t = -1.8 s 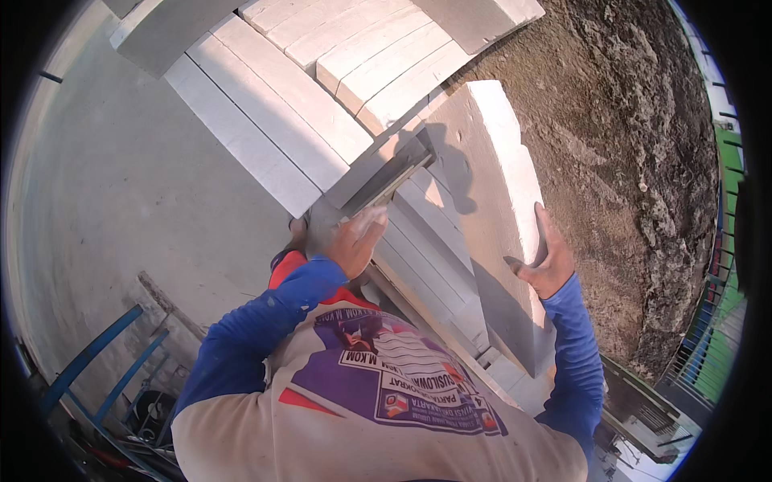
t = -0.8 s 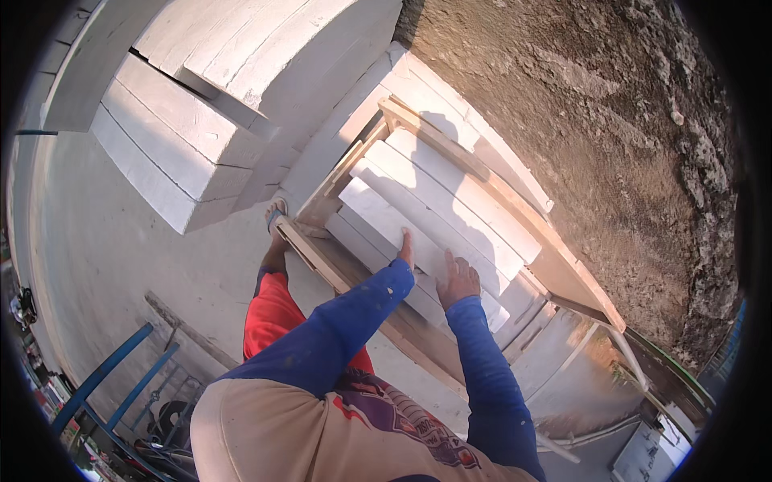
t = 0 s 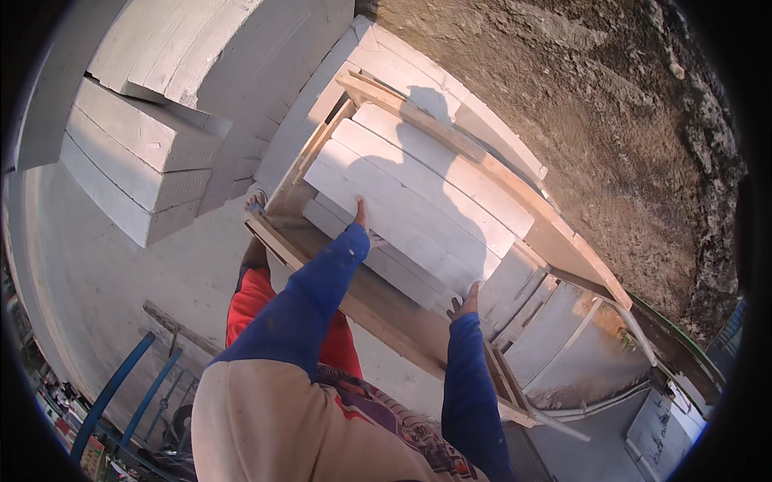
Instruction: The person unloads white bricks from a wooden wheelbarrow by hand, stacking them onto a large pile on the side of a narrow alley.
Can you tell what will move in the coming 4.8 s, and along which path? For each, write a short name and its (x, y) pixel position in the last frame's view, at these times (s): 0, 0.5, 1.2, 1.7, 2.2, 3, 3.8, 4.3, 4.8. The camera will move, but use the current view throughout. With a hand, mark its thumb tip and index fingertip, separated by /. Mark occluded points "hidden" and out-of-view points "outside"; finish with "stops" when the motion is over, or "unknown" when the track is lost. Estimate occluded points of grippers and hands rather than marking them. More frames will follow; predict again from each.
white concrete brick: (393, 223) (398, 207) stops
white concrete brick: (58, 82) (58, 82) (85, 56) (106, 40) (141, 41) (406, 264) (371, 242) (382, 237) (385, 230)
left hand: (359, 196)/(378, 214) (254, 166)/(257, 146) (46, 148)/(56, 126) (64, 167)/(84, 144) (70, 184)/(103, 155) (379, 285)/(403, 274) (358, 225)/(368, 237) (355, 209)/(366, 220) (212, 217)/(215, 198)
right hand: (482, 283)/(472, 289) (444, 249)/(466, 249) (344, 202)/(373, 197) (88, 33)/outside (92, 48)/outside (432, 371)/(431, 310) (411, 308)/(422, 273) (445, 312)/(462, 309) (410, 223)/(438, 210)

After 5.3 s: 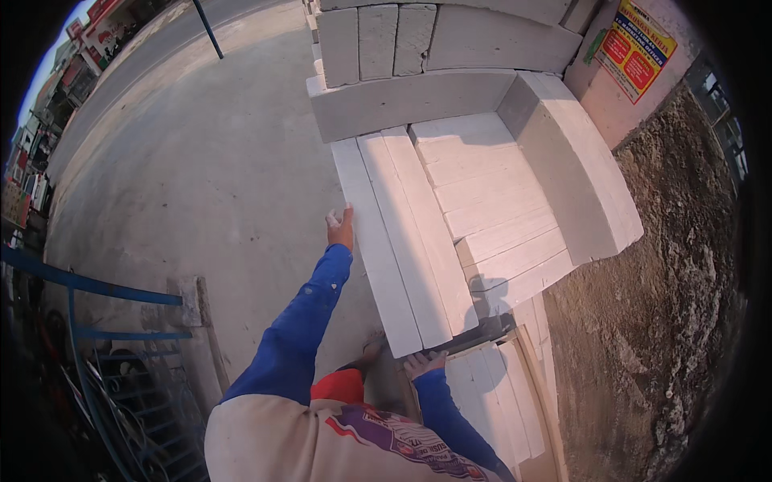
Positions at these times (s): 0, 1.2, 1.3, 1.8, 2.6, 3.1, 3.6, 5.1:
white concrete brick: (374, 247) (354, 360) (368, 385) (460, 473) (464, 444) (458, 439) (443, 420) hidden
left hand: (351, 208)/(332, 213) (313, 300)/(291, 291) (320, 333)/(300, 323) (446, 429)/(411, 400) (470, 411)/(440, 389) (461, 440)/(455, 418) (445, 445)/(456, 427) (369, 226)/(362, 229)
right hand: (445, 348)/(427, 347) (412, 399)/(404, 393) (429, 422)/(419, 413) outside (457, 468)/(479, 446) (454, 473)/(471, 450) (441, 456)/(455, 437) (460, 338)/(445, 329)

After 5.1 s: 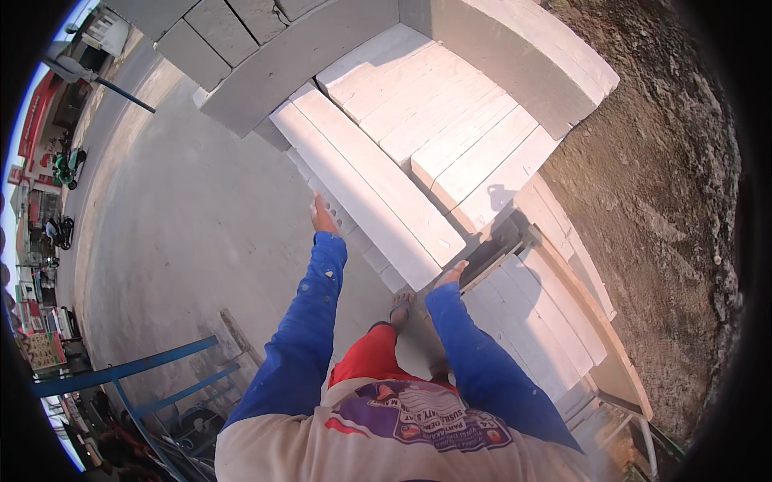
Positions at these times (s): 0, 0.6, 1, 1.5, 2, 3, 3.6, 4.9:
white concrete brick: (352, 196) (347, 219) (333, 211) (340, 235) (421, 404) hidden outside (589, 379)
left hand: (309, 198)/(311, 203) (313, 170)/(270, 161) (295, 210)/(319, 167) (301, 216)/(320, 190) (368, 391)/(405, 372) unknown
right hand: (463, 262)/(447, 259) (394, 278)/(404, 276) (355, 269)/(362, 236) (379, 310)/(386, 267) (452, 464)/(480, 442) unknown

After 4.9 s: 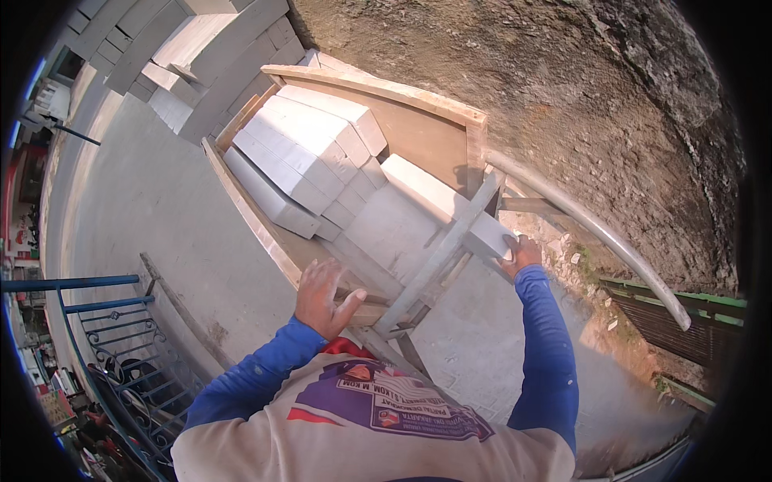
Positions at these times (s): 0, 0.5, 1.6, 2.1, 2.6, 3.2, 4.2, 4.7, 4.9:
white concrete brick: (169, 82) (169, 82) (169, 82) (169, 82) (169, 82) (168, 79) (163, 99) (174, 198) (173, 244)
left hand: (363, 293)/(346, 264) (358, 289)/(345, 266) (225, 303)/(223, 292) (192, 266)/(196, 270) (176, 222)/(181, 228) (153, 198)/(159, 203) (154, 167)/(160, 175) (176, 155)/(197, 171) (186, 173)/(211, 197)
right hand: (501, 262)/(508, 237) (529, 238)/(517, 238) (394, 209)/(403, 206) (216, 181)/(220, 179) (170, 119)/(172, 105) (176, 94)/(180, 72) (160, 111)/(165, 86) (139, 205)/(147, 168) (134, 266)/(141, 225)

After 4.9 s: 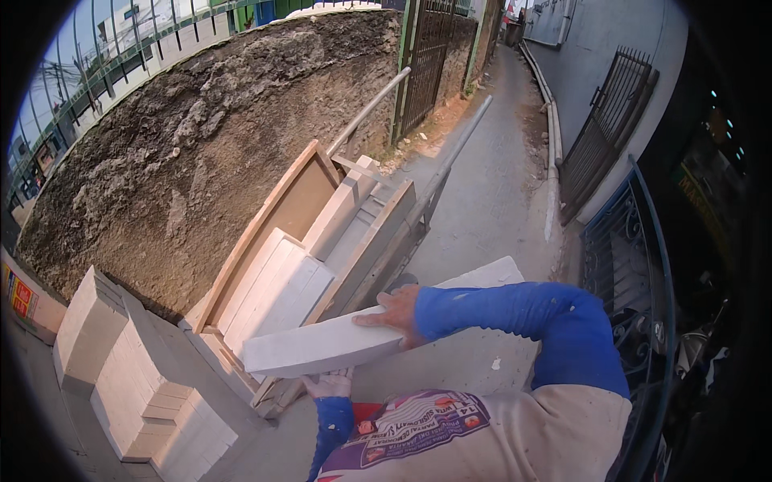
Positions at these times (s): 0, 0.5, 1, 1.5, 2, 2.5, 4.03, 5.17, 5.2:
white concrete brick: (380, 325) (470, 165) (463, 122) (426, 138) (377, 189) (361, 214) (353, 230) (351, 237) (351, 237)
left hand: (299, 369)/(328, 353) (373, 226)/(377, 231) (373, 223)/(365, 229) (355, 236)/(350, 245) (356, 231)/(353, 242) (360, 230)/(357, 241) (361, 231)/(359, 241) (433, 385)/(429, 398) (431, 390)/(429, 402)
right hand: (411, 345)/(363, 319) (517, 163)/(486, 121) (484, 106)/(460, 94) (432, 130)/(409, 131) (399, 180)/(377, 181) (370, 209)/(357, 203) (380, 179)/(373, 187) (346, 213)/(341, 211) (345, 218)/(339, 215)

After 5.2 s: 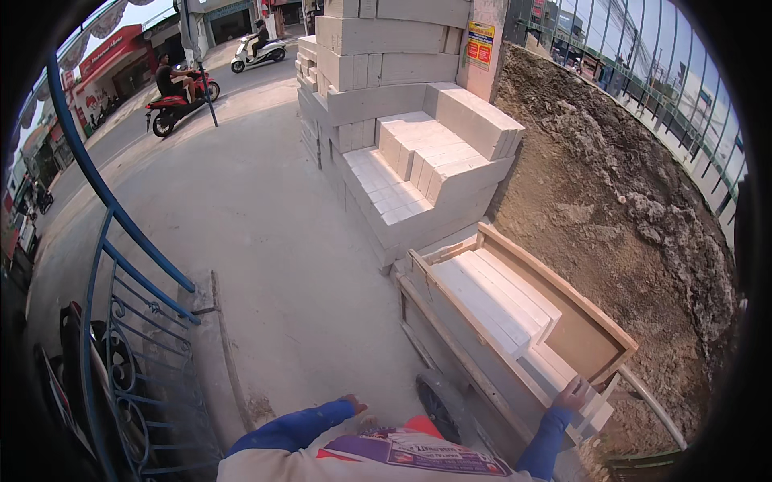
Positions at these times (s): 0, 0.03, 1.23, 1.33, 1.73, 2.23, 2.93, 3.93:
white concrete brick: hidden hidden outside outside outside outside outside (476, 136)
left hand: (367, 409)/(357, 400) (364, 406)/(354, 399) (425, 134)/(417, 131) (418, 87)/(407, 80) outside outside outside (443, 80)/(459, 88)
right hand: (578, 379)/(581, 376) (573, 378)/(577, 374) (515, 195)/(511, 203) (523, 197)/(519, 205) (503, 207)/(497, 213) (493, 113)/(495, 118) outside (351, 101)/(388, 122)

